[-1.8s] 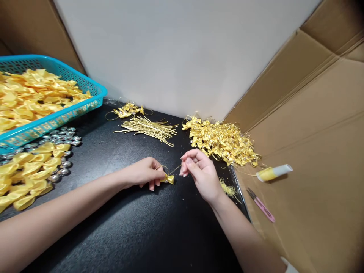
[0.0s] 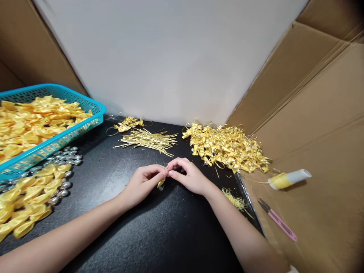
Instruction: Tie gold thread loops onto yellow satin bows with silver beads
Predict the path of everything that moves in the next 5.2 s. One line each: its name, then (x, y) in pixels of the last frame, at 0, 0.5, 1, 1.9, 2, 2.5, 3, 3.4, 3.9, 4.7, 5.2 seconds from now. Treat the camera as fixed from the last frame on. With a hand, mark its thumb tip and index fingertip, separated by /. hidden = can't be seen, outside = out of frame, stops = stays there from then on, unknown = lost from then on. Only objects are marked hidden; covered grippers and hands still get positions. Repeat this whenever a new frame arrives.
yellow satin bow with silver bead and gold thread: (162, 182) (166, 177) (165, 181) (165, 180) (165, 180) (169, 184) stops
left hand: (168, 174)/(169, 181) (164, 173)/(163, 187) (166, 178)/(161, 195) (168, 175)/(166, 189) (168, 176)/(167, 187) (170, 178)/(170, 181) (169, 176)/(167, 181) (171, 173)/(165, 176) (167, 174)/(165, 176) (166, 176)/(170, 177) (172, 175)/(172, 176)
right hand: (168, 173)/(167, 173) (170, 170)/(171, 173) (169, 169)/(171, 174) (166, 175)/(165, 173) (167, 173)/(166, 173) (168, 171)/(167, 173) (171, 170)/(172, 173) (172, 169)/(172, 172) (174, 167)/(175, 170) (177, 162)/(177, 166) (174, 164)/(173, 168)

